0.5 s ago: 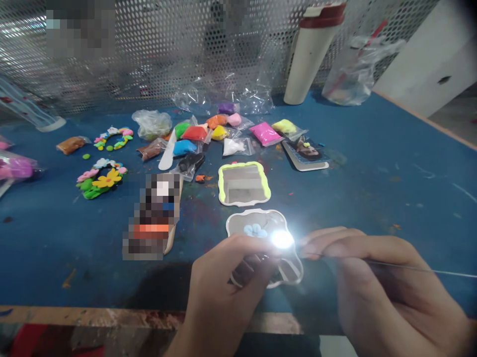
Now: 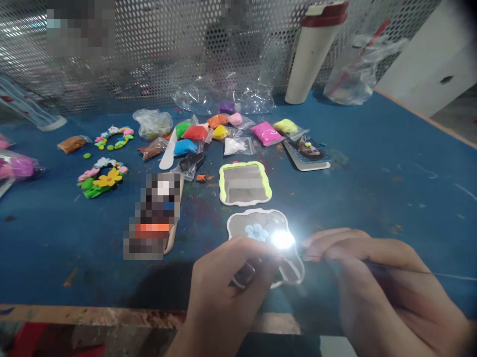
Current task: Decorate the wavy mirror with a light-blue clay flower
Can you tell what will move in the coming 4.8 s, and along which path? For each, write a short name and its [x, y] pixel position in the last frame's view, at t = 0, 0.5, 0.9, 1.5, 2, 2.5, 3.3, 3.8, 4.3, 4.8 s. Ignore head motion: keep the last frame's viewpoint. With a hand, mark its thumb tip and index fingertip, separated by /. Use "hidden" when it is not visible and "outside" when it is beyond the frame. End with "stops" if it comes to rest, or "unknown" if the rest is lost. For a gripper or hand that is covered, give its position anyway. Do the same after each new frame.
thin metal wire: [380, 266] [379, 266] [373, 265] [370, 263] [369, 261] [372, 259] [290, 209] [299, 216] [307, 221] [306, 227]
left hand: [273, 261]/[287, 265] [271, 261]/[281, 264] [273, 262]/[285, 266] [274, 264]/[286, 269] [274, 264]/[284, 268] [270, 263]/[278, 258] [242, 253]/[250, 259] stops
right hand: [339, 258]/[331, 264] [338, 262]/[331, 265] [327, 262]/[318, 272] [327, 257]/[317, 269] [322, 262]/[313, 273] [324, 253]/[314, 263] [273, 215]/[269, 226] [280, 218]/[269, 229] [282, 225]/[271, 231] [286, 227]/[275, 236]

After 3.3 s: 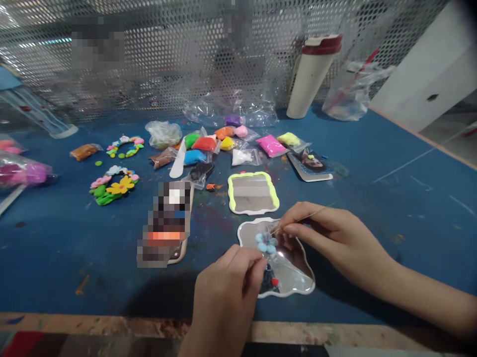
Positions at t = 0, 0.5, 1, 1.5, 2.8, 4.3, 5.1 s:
thin metal wire: [302, 218] [310, 225] [319, 230] [318, 235] [325, 262] [327, 270] [353, 225]
tiny white bead: [265, 256] hidden hidden hidden [260, 258] [258, 257] [256, 260]
right hand: [286, 224]/[282, 235] [292, 227]/[282, 238] [294, 233]/[284, 239] [298, 236]/[289, 244] [301, 254]/[275, 258] [298, 253]/[273, 255] [330, 216]/[308, 215]

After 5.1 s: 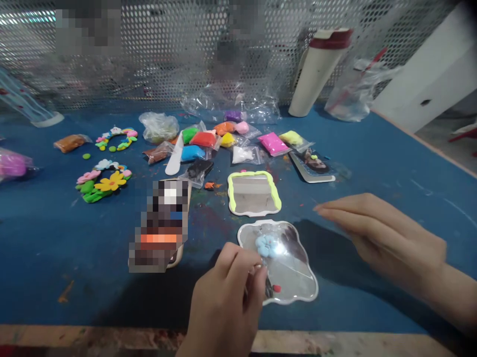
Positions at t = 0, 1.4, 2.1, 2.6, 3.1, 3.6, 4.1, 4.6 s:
thin metal wire: [365, 233] [399, 291] [395, 289] [397, 282] [399, 282] [397, 282] stops
left hand: [255, 270]/[263, 270] [285, 284]/[289, 292] [285, 281]/[294, 284] [285, 282]/[301, 284] [282, 278]/[301, 279] [281, 278]/[301, 281] [277, 275]/[299, 277] [279, 277]/[302, 281]
right hand: [338, 221]/[316, 220] [348, 276]/[329, 278] [333, 277]/[323, 297] [337, 269]/[324, 286] [337, 266]/[324, 283] [340, 269]/[323, 287] [336, 268]/[325, 287] [332, 273]/[326, 287]

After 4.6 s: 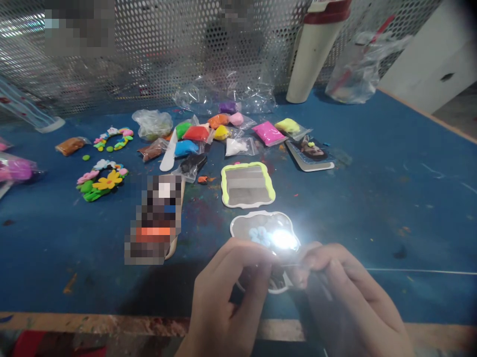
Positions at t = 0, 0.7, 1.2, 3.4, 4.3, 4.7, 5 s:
thin metal wire: [380, 270] [379, 270] [377, 271] hidden hidden hidden [372, 297]
left hand: [264, 266]/[285, 270] [269, 267]/[277, 272] [267, 266]/[283, 262] [257, 263]/[264, 265] [256, 261]/[260, 261] [259, 262]/[262, 252] [263, 266]/[264, 254]
right hand: [318, 261]/[309, 275] [318, 262]/[311, 276] [318, 264]/[312, 276] [301, 305]/[276, 286] unknown

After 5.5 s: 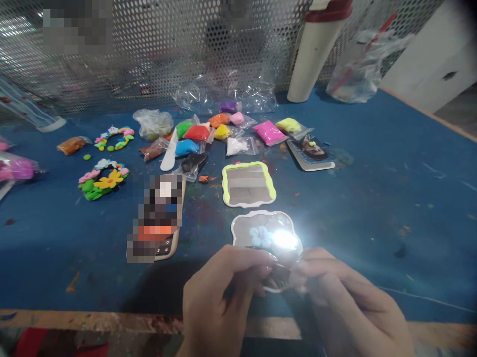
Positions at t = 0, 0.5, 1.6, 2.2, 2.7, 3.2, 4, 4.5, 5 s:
thin metal wire: [376, 285] [380, 275] [383, 277] [385, 276] [388, 275] [415, 257] [398, 262] stops
tiny white bead: hidden [272, 258] [267, 256] [265, 260] hidden hidden hidden [274, 249] [274, 248]
left hand: [256, 262]/[276, 264] [259, 264]/[277, 254] [260, 274]/[266, 260] [255, 268]/[265, 269] [250, 266]/[263, 255] [258, 261]/[273, 263] [267, 258]/[272, 249] [263, 251]/[275, 261] [265, 256]/[279, 260]
right hand: [308, 274]/[291, 278] [320, 265]/[312, 274] [328, 264]/[319, 281] [323, 268]/[318, 280] [321, 268]/[319, 282] [367, 248]/[345, 259] [352, 250]/[334, 260] [350, 251]/[334, 264] [346, 251]/[328, 265]

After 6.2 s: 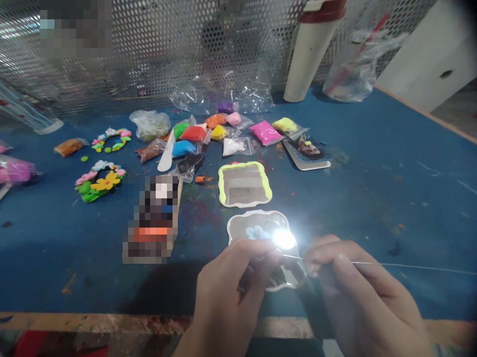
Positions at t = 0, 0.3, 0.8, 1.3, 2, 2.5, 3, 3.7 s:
tiny white bead: [280, 253] [281, 256] [267, 255] [278, 257] [275, 260] [277, 255] hidden hidden
left hand: [270, 259]/[284, 253] [268, 260]/[284, 258] [253, 255]/[267, 269] [255, 254]/[274, 267] [263, 260]/[270, 272] [267, 262]/[276, 267] [274, 269]/[282, 275] [283, 278]/[289, 285]
right hand: [332, 256]/[314, 272] [331, 255]/[313, 271] [333, 255]/[316, 273] [331, 254]/[313, 271] [332, 257]/[315, 271] [333, 258]/[317, 275] [322, 261]/[310, 280] [330, 263]/[314, 291]

